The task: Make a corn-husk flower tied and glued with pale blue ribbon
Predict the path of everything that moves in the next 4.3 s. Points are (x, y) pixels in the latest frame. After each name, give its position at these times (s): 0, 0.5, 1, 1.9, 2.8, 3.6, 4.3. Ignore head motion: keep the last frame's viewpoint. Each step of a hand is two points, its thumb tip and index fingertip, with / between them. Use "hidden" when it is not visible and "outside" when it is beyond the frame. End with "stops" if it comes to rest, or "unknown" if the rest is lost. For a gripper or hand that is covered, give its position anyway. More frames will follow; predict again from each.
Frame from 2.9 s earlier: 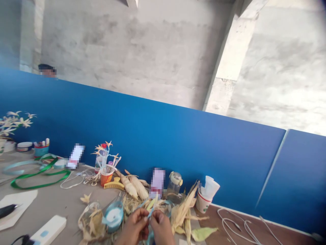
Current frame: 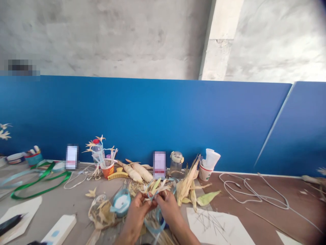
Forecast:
pale blue ribbon: (157, 220) (159, 219) (157, 218) (161, 207) (161, 213) (157, 214) (155, 214)

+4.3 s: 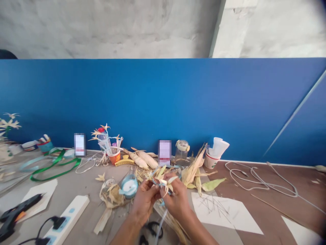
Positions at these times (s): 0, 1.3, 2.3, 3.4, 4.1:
pale blue ribbon: (161, 198) (163, 196) (167, 200) (170, 198) (162, 194)
blue hot glue gun: (179, 207) (179, 207) (179, 207) (179, 207) (175, 201)
left hand: (161, 185)/(158, 181) (162, 191)/(162, 185) (162, 185)/(159, 184) (161, 185)/(158, 184) (156, 180)/(153, 181)
right hand: (165, 188)/(162, 187) (163, 185)/(162, 184) (163, 184)/(162, 184) (164, 182)/(165, 183) (183, 215)/(180, 196)

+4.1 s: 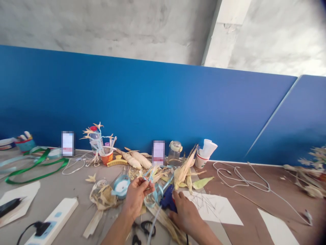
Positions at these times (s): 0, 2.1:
right hand: (175, 213)/(172, 194) (164, 204)/(163, 198)

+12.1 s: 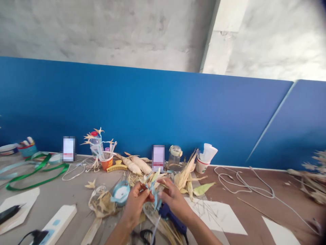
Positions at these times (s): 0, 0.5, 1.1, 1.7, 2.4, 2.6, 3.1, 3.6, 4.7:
pale blue ribbon: (155, 195) (156, 195) (150, 190) (150, 191) (152, 190) stops
right hand: (161, 194)/(157, 184) (154, 187)/(153, 192) (155, 192)/(154, 190) (154, 191)/(153, 193) (154, 190)/(154, 194) (155, 190)/(154, 193) (154, 188)/(154, 191) (154, 190)/(156, 193) (155, 195)/(153, 196)

